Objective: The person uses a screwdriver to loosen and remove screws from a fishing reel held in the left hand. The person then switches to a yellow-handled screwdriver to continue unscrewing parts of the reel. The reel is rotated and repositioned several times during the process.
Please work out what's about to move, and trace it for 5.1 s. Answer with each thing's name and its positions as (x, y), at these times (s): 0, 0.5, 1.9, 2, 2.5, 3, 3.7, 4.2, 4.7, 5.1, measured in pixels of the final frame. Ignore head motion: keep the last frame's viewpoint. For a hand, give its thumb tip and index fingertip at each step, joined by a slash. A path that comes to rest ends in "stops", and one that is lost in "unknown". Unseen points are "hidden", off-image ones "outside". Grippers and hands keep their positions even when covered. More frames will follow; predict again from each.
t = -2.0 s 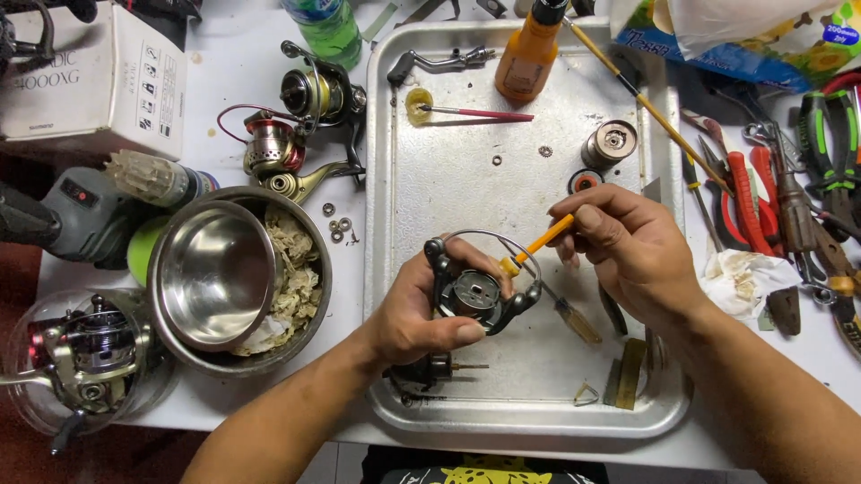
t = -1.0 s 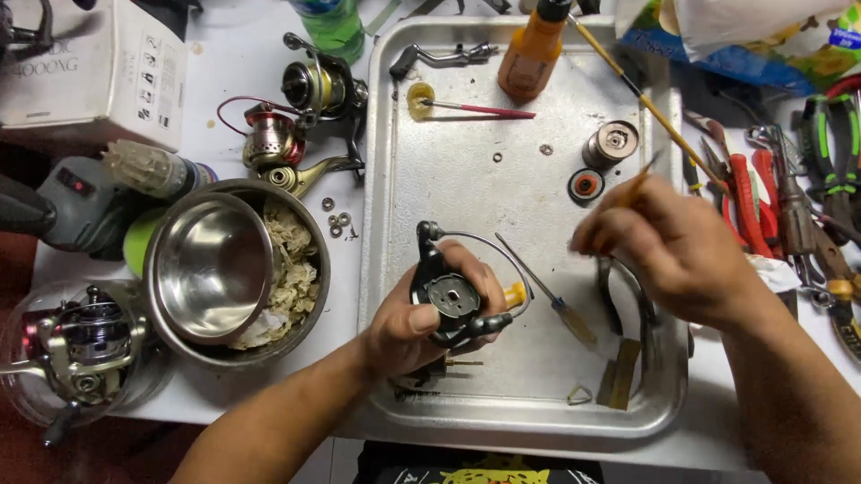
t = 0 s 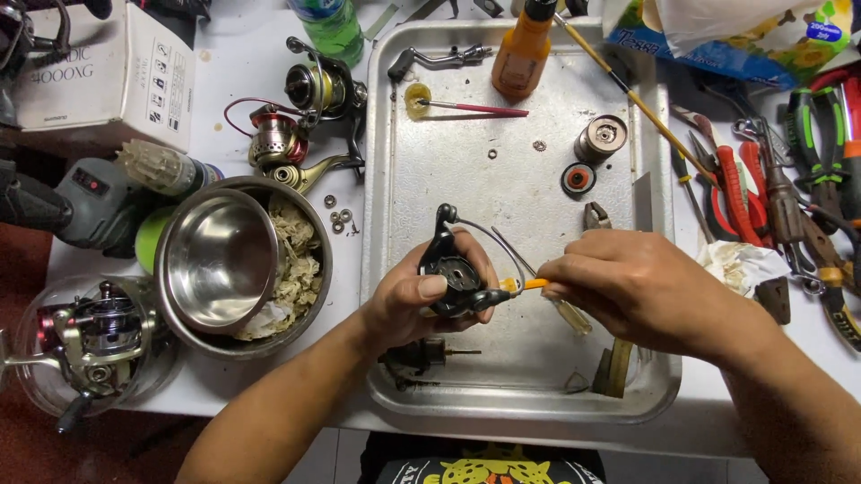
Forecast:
black reel rotor with wire bail: (455, 278) (458, 290) (464, 255) (466, 250) (474, 264) (480, 271) (478, 269) (480, 264) stops
yellow and white screwdriver handle: (507, 286) (504, 288) (738, 250) (767, 283) (638, 379) (618, 405) (610, 399) (598, 404) (585, 410) (568, 392)
orange reversible screwdriver shaft: (535, 284) (541, 277) (626, 149) (621, 188) (506, 289) (505, 297) (505, 291) (503, 291) (503, 292) (502, 276)
left hand: (445, 287)/(484, 280) (450, 311)/(483, 287) (491, 284)/(477, 238) (491, 272)/(474, 234) (497, 286)/(491, 244) (505, 313)/(504, 249) (501, 299)/(502, 248) (499, 294)/(500, 237) stops
right hand: (546, 293)/(541, 282) (563, 282)/(550, 264) (647, 198)/(654, 179) (678, 251)/(662, 214) (539, 337)/(531, 315) (526, 338)/(517, 325) (523, 336)/(514, 316) (523, 336)/(514, 316) (523, 345)/(512, 321) (516, 337)/(511, 314)

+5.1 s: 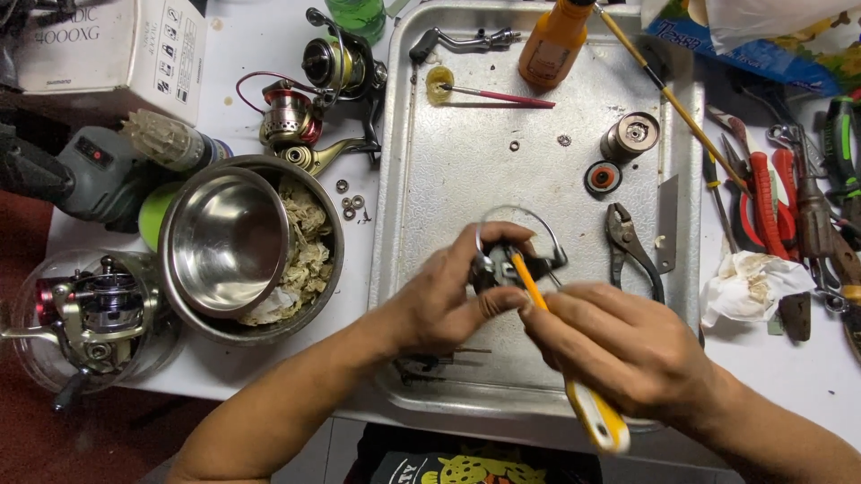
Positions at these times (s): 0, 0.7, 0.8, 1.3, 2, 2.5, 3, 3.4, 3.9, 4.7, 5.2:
black reel rotor with wire bail: (506, 265) (500, 261) (501, 263) (499, 259) (479, 247) (471, 229) (467, 224) (481, 246) (487, 252) (473, 208) (480, 218)
yellow and white screwdriver handle: (592, 406) (676, 416) (663, 416) (649, 378) (669, 252) (614, 239) (619, 237) (653, 253) (767, 275) (753, 269) (750, 249)
orange reversible screwdriver shaft: (526, 280) (540, 296) (537, 296) (541, 268) (569, 187) (558, 183) (557, 179) (569, 184) (629, 184) (639, 176) (602, 216)
small square metal washer: hidden hidden hidden hidden (542, 176) (533, 164) (524, 153) stops
left hand: (520, 296)/(523, 233) (517, 298)/(519, 230) (517, 296)/(521, 236) (522, 288)/(524, 237) (510, 263)/(506, 188) (500, 244)/(485, 187) (496, 239)/(476, 181) (509, 271)/(496, 203) (508, 273)/(501, 205) (441, 198)/(480, 173) (478, 243)/(483, 174)
right hand: (538, 344)/(534, 320) (567, 344)/(558, 321) (562, 342)/(553, 320) (561, 312)/(554, 290) (589, 229)/(584, 203) (571, 228)/(568, 196) (570, 227)/(569, 195) (591, 227)/(587, 201) (686, 226)/(672, 198) (671, 223)/(673, 191) (665, 239)/(673, 209)

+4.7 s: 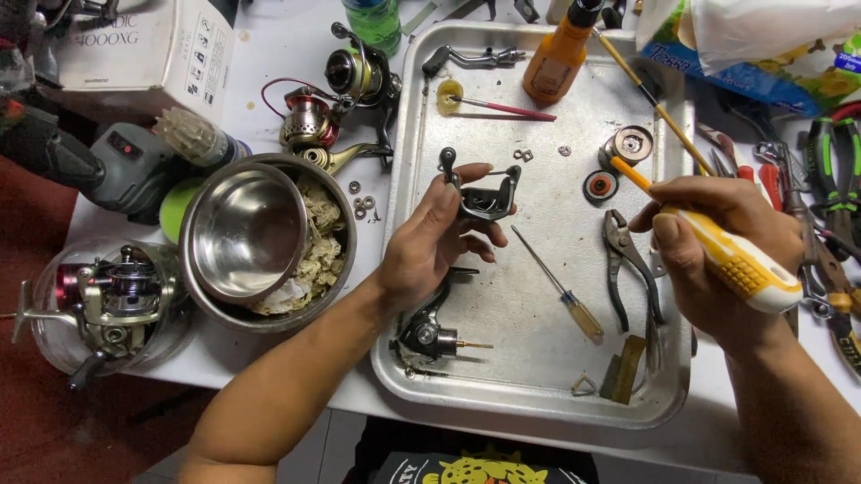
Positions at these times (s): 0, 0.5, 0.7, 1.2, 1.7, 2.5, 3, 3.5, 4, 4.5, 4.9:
yellow and white screwdriver handle: (735, 259) (732, 243) (701, 229) (639, 253) (629, 236) (513, 290) (520, 294) (508, 258) (509, 263) (513, 274) (524, 292)
orange reversible screwdriver shaft: (632, 176) (599, 213) (596, 156) (596, 162) (594, 191) (612, 256) (631, 250) (600, 245) (594, 267) (594, 273) (568, 294)
left hand: (451, 193)/(487, 173) (484, 235)/(489, 175) (495, 228)/(473, 160) (488, 240)/(454, 145) (508, 242)/(456, 145) (547, 326)/(532, 277) (535, 307)/(525, 292) (520, 276)/(520, 255) (518, 280)/(522, 253) (522, 288)/(523, 262) (522, 300)/(518, 280)
right hand: (661, 218)/(663, 191) (656, 233)/(664, 208) (652, 249)/(641, 183) (630, 233)/(631, 210) (602, 232)/(581, 228) (564, 274)/(547, 264) (626, 227)/(630, 285) (605, 278)/(626, 255) (602, 293)/(599, 267) (607, 296)/(602, 271) (583, 308)/(573, 291)

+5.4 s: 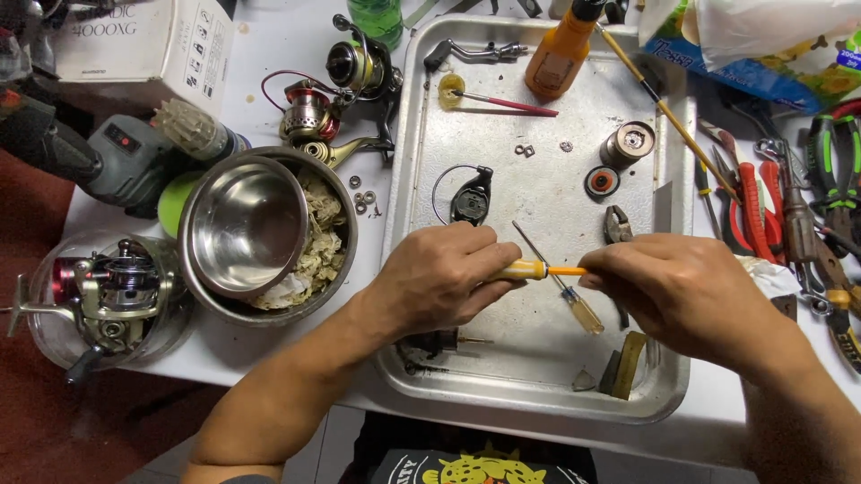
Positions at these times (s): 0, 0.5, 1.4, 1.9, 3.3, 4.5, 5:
black reel rotor with wire bail: (470, 203) (470, 203) (470, 203) (470, 203) (507, 247) (501, 240) (484, 232)
yellow and white screwdriver handle: (517, 270) (508, 250) (608, 230) (562, 289) (594, 241) (603, 240) (585, 227)
orange reversible screwdriver shaft: (568, 272) (588, 240) (606, 165) (517, 250) (599, 179) (597, 192) (567, 172)
left hand: (522, 283)/(505, 264) (516, 265)/(503, 246) (501, 253)/(489, 188) (518, 256)/(520, 245) (532, 287)/(524, 217) (492, 254)/(526, 212) (465, 238)/(510, 191)
right hand: (590, 286)/(591, 271) (605, 275)/(617, 198) (579, 220)/(570, 231) (538, 291)/(525, 293) (547, 236)/(540, 223) (555, 234)/(552, 207) (564, 233)/(550, 191)

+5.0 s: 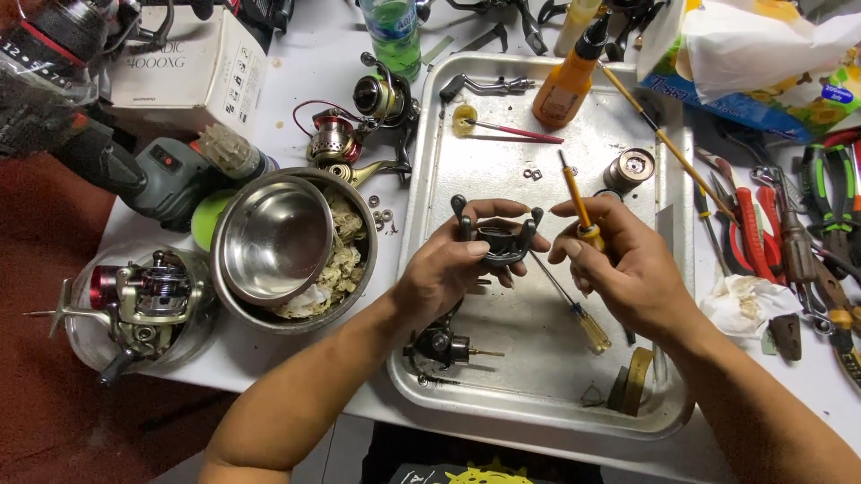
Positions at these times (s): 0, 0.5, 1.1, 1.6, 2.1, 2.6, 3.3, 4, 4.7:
black reel rotor with wire bail: (498, 243) (461, 224) (468, 231) (466, 233) (465, 234) (467, 238) (462, 232) stops
yellow and white screwdriver handle: (592, 242) (630, 270) (621, 279) (607, 276) (595, 270) (596, 276) (598, 285) (590, 266) (623, 267)
orange reversible screwdriver shaft: (574, 191) (555, 238) (542, 250) (542, 254) (541, 252) (533, 253) (535, 260) (536, 243) (544, 242)
left hand: (481, 249)/(521, 208) (470, 238)/(491, 205) (482, 247)/(499, 212) (483, 247)/(485, 228) (482, 247)/(480, 234) (482, 246)/(478, 238) (476, 249)/(476, 234) (473, 238)/(475, 225) (474, 238)/(468, 223)
right hand: (572, 247)/(558, 209) (606, 286)/(579, 242) (603, 298)/(568, 252) (581, 286)/(543, 257) (576, 287)/(551, 247) (571, 285)/(543, 249) (575, 296)/(542, 259) (582, 283)/(555, 224) (593, 274)/(590, 231)

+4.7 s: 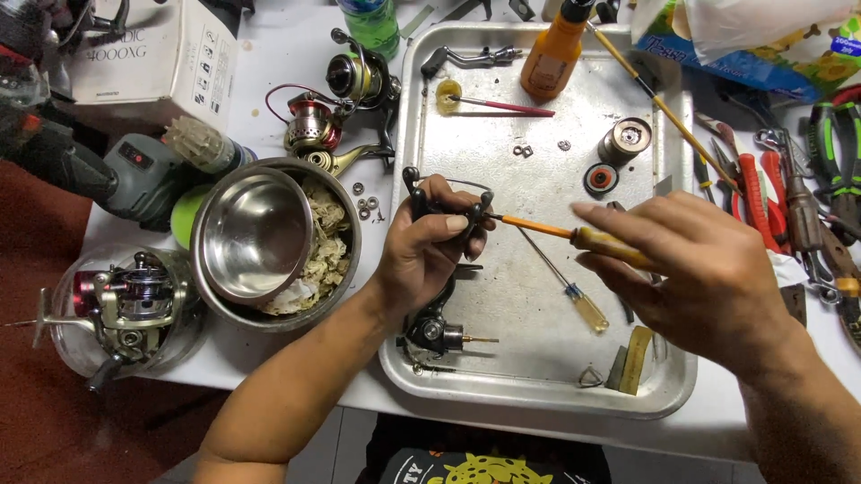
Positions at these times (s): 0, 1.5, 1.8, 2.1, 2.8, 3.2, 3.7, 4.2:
yellow and white screwdriver handle: (616, 249) (618, 215) (624, 215) (629, 209) (617, 209) (627, 211) stops
orange reversible screwdriver shaft: (533, 226) (533, 208) stops
right hand: (585, 257)/(580, 212) (658, 191)/(630, 184) (662, 201)/(629, 178) (642, 208)/(638, 167) (656, 189)/(619, 178) (630, 214)/(634, 172) (634, 209)/(632, 172) (639, 214)/(630, 174)

